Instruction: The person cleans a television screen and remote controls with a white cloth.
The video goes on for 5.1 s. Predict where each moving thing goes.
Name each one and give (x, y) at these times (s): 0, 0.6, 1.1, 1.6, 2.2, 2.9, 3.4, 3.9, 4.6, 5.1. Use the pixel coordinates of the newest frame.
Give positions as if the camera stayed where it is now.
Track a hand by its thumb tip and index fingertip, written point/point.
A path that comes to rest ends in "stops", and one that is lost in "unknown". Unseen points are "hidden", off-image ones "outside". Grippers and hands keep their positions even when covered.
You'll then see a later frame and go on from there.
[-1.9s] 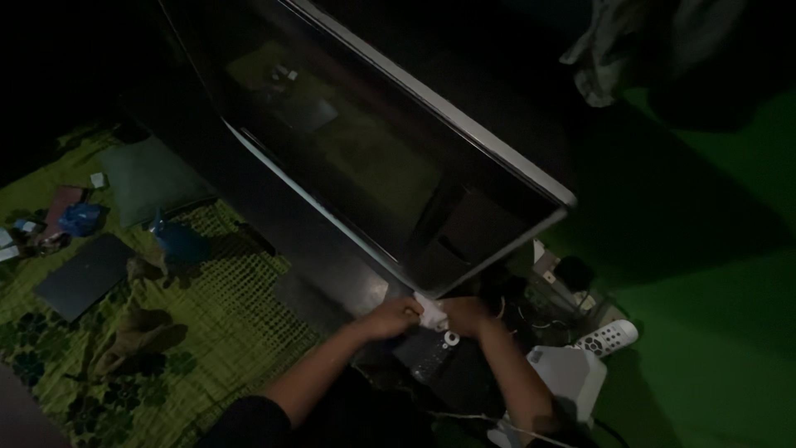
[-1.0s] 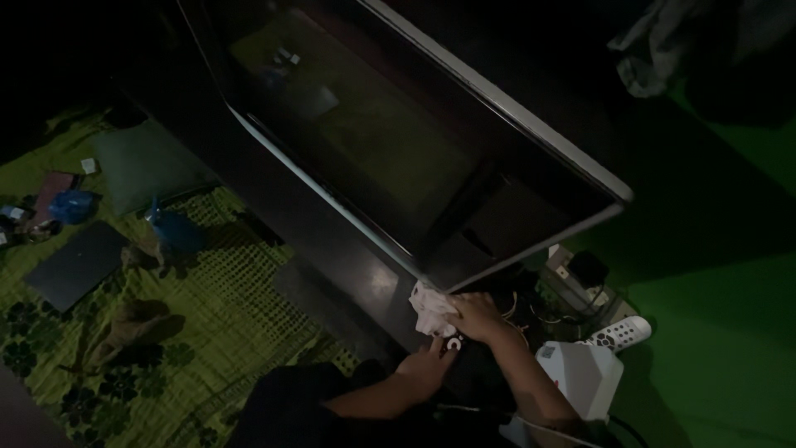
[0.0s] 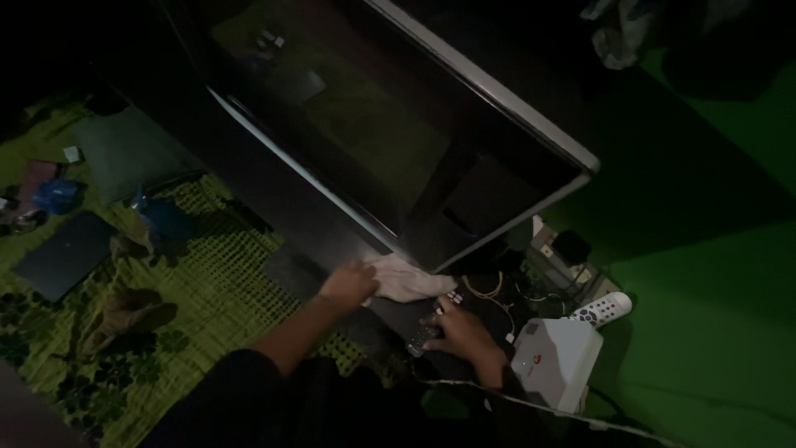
white cloth: (405, 280) (330, 234) (356, 278) (357, 232) (245, 172) (195, 100) (214, 51) (219, 34) (175, 62) (192, 90)
left hand: (367, 294)/(371, 290) (322, 269)/(340, 259) (341, 291)/(348, 286) (229, 245)/(236, 235) (176, 230)/(180, 223) (105, 129)/(100, 124) (108, 101)/(114, 99) (79, 83)/(90, 85) (58, 100)/(73, 105) (61, 98)/(62, 101)
right hand: (428, 350)/(423, 325) (500, 321)/(497, 313) (384, 319)/(385, 312) (341, 246)/(344, 218) (224, 197)/(223, 169) (170, 121)/(173, 94) (191, 73)/(202, 47) (195, 52)/(214, 35) (151, 79)/(167, 61) (164, 116)/(176, 103)

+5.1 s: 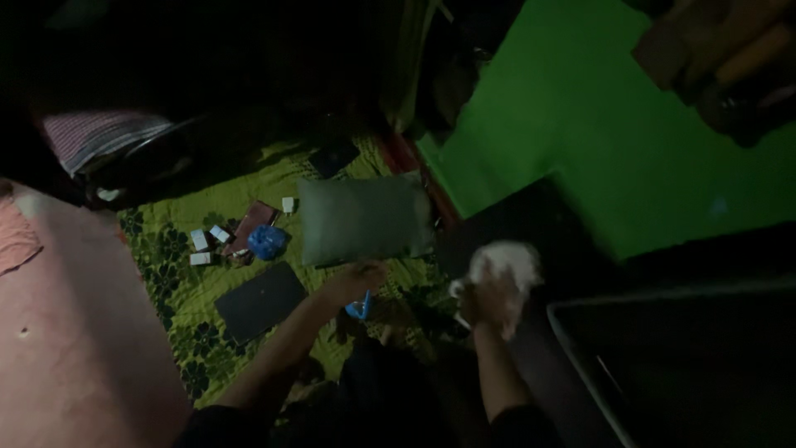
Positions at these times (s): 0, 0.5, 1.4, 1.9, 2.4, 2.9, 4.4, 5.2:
white cloth: (500, 276) (562, 367) outside outside outside outside outside outside
left hand: (374, 259)/(377, 265) (360, 284)/(363, 288) (478, 402)/(474, 388) outside outside outside outside outside
right hand: (461, 298)/(473, 280) (524, 364)/(532, 347) outside outside outside outside outside outside

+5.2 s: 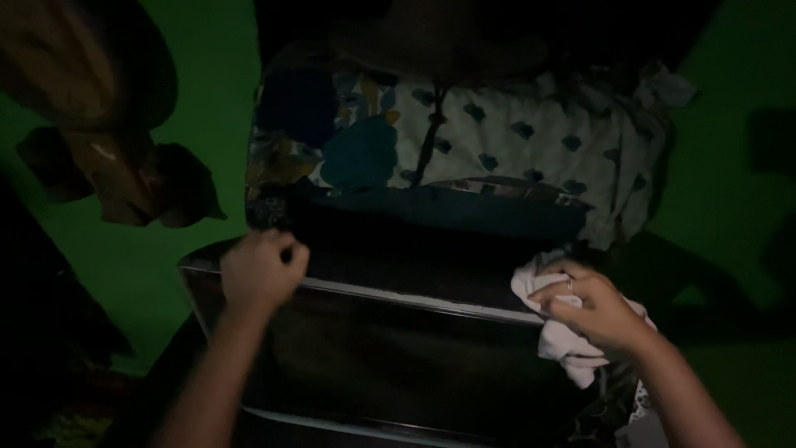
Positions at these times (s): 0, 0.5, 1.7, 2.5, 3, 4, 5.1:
white cloth: (570, 324) (577, 293) (502, 296) (462, 311) (517, 341) (422, 308) (291, 300)
left hand: (297, 248)/(291, 256) (300, 246)/(288, 251) (290, 237)/(275, 241) (342, 238)/(309, 210) (348, 257)/(317, 243) (243, 238)/(219, 220) (165, 255)/(216, 266)
right hand: (544, 303)/(532, 299) (538, 262)/(536, 260) (485, 270)/(485, 280) (427, 304)/(432, 282) (460, 320)/(477, 309) (377, 319)/(381, 302) (259, 315)/(250, 289)

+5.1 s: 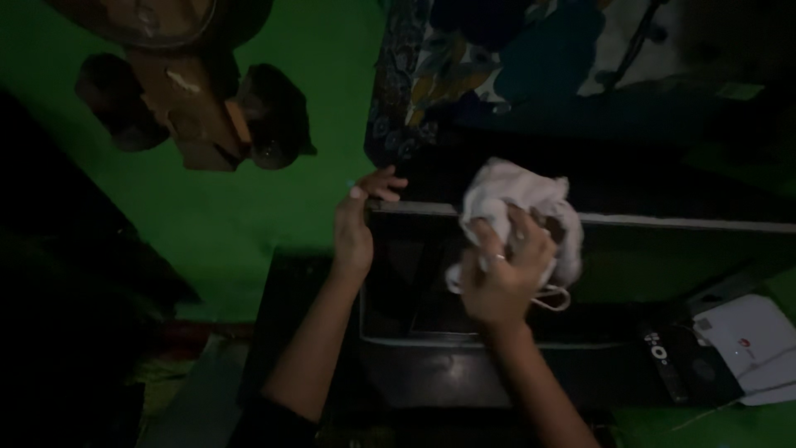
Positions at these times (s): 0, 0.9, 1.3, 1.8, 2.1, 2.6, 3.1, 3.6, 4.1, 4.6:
white cloth: (520, 227) outside (655, 246) (440, 224) (412, 249) (609, 241) (561, 259) (732, 259) outside (621, 279)
left hand: (356, 189)/(393, 198) (348, 208)/(380, 215) (361, 205)/(393, 199) (330, 187)/(380, 193) (328, 187)/(387, 192) (348, 199)/(385, 197) (445, 196)/(439, 188) (567, 235)/(532, 208) (567, 224)/(528, 207) (561, 231)/(536, 209)
right hand: (471, 246)/(471, 218) outside (612, 269)/(611, 244) (392, 231)/(380, 221) (379, 270)/(370, 252) (548, 251)/(569, 222) (509, 283)/(514, 251) (678, 273)/(697, 249) outside (592, 310)/(600, 282)

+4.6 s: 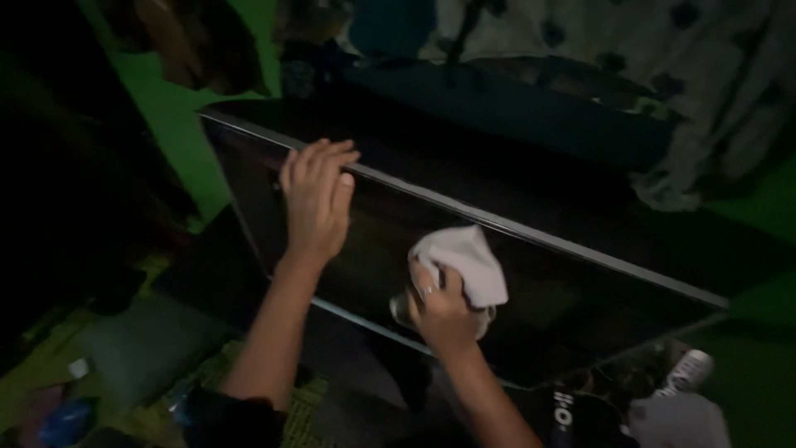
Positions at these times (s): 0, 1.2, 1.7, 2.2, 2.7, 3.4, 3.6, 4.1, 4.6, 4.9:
white cloth: (458, 271) (319, 204) (323, 223) (284, 258) (333, 287) (400, 309) (372, 296) (458, 292) (515, 314) (480, 384)
left hand: (347, 175)/(353, 158) (143, 215)/(189, 219) (121, 215)/(161, 217) (158, 242)/(190, 249) (189, 290)/(220, 291) (259, 389)/(269, 384) (277, 378)/(290, 371) (325, 352)/(337, 350) (353, 347)/(361, 346) (365, 366)/(372, 362)
right hand: (422, 294)/(431, 265) (290, 220)/(273, 209) (288, 241)/(280, 221) (273, 259)/(267, 244) (305, 302)/(300, 290) (376, 286)/(374, 272) (365, 301)/(364, 288) (433, 301)/(436, 287) (492, 318)/(498, 303) (482, 366)/(485, 352)

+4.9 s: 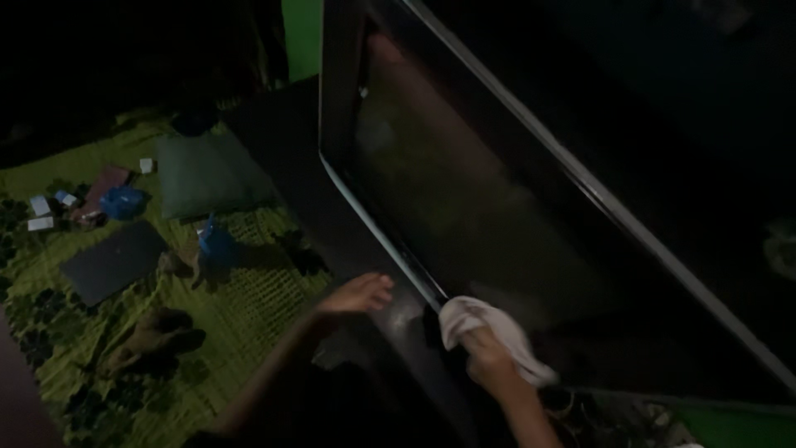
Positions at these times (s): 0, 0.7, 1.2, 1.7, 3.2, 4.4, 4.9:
white cloth: (493, 336) (631, 301) (595, 313) (543, 289) (436, 11) (518, 51) (501, 65)
left hand: (389, 275)/(394, 278) (361, 287)/(369, 297) (390, 307)/(395, 315) (393, 311)/(395, 318) (334, 32)/(338, 36) outside outside
right hand: (504, 321)/(513, 310) (582, 305)/(597, 295) (568, 325)/(565, 311) (518, 293)/(524, 283) (398, 11)/outside (490, 28)/(489, 31) (477, 17)/(479, 26)

